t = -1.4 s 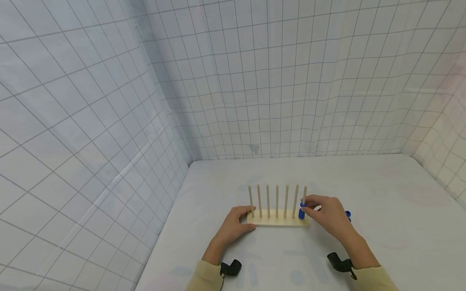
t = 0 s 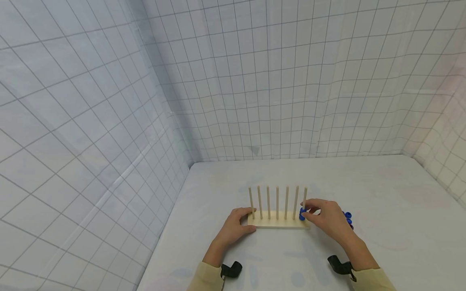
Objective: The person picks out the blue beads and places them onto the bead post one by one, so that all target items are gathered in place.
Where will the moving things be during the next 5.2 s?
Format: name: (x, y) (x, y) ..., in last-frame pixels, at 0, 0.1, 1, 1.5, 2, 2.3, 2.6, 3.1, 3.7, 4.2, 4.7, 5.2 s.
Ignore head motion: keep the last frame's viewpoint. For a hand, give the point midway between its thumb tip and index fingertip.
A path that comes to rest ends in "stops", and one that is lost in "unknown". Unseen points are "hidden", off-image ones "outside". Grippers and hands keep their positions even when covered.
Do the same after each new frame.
blue bead: (348, 215) (348, 215) (348, 215) (348, 215) (348, 215) (348, 215) (348, 215) (350, 214) (351, 214) (355, 210) (356, 206) (354, 205)
right hand: (295, 210) (295, 210) (310, 207) (327, 205) (336, 204) (340, 210) (342, 212) (341, 215) (342, 216) (344, 211) (344, 207) (343, 205)

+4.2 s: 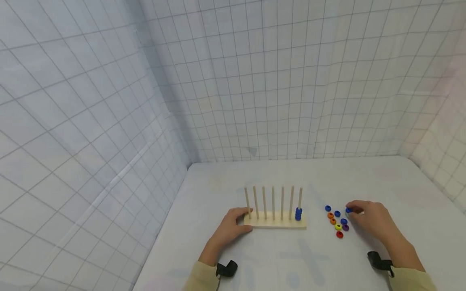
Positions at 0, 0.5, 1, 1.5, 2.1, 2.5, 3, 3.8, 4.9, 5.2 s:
blue bead: (349, 210) (349, 206) (348, 205) (348, 204) (345, 199) (342, 197) (336, 194) (327, 191) (313, 185) (310, 184)
right hand: (339, 211) (339, 207) (338, 206) (338, 204) (336, 200) (333, 198) (327, 196) (319, 191) (304, 186) (301, 185)

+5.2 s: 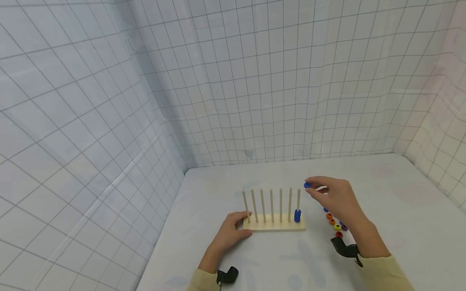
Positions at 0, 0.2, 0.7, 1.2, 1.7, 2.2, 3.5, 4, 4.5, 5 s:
blue bead: (307, 185) (306, 184) (302, 185) (300, 188) (300, 188) (300, 190) (299, 194) (299, 195) (298, 197) (299, 200)
right hand: (299, 186) (297, 185) (293, 187) (291, 189) (290, 190) (290, 191) (290, 195) (291, 197) (290, 199) (290, 201)

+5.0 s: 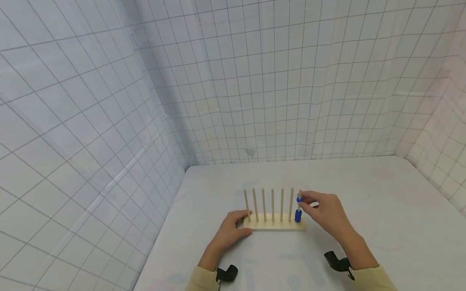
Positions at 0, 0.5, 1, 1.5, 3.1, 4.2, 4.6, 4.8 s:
blue bead: (300, 200) (299, 201) (299, 204) (299, 206) stops
right hand: (291, 201) (291, 202) (291, 204) (291, 206) (292, 209) (314, 198) (318, 200) (319, 203)

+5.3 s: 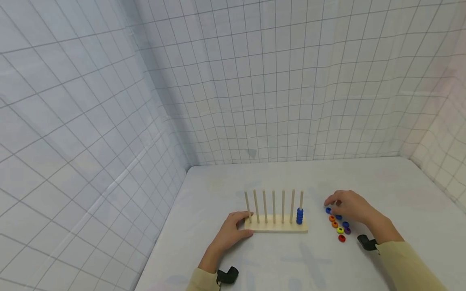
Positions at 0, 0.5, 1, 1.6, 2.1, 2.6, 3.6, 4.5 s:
blue bead: (328, 210) (327, 208) (328, 206) (329, 204) (327, 202) (325, 200) (322, 196) (319, 193)
right hand: (319, 210) (317, 210) (319, 208) (318, 206) (317, 203) (315, 201) (312, 198) (309, 195)

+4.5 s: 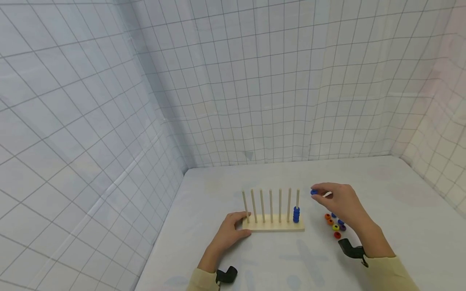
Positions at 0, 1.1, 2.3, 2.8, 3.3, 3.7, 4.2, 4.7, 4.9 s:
blue bead: (314, 192) (308, 188) (299, 187) (299, 189) (298, 191) (298, 192) (298, 194) stops
right hand: (305, 194) (299, 189) (290, 188) (288, 190) (288, 191) (288, 193) stops

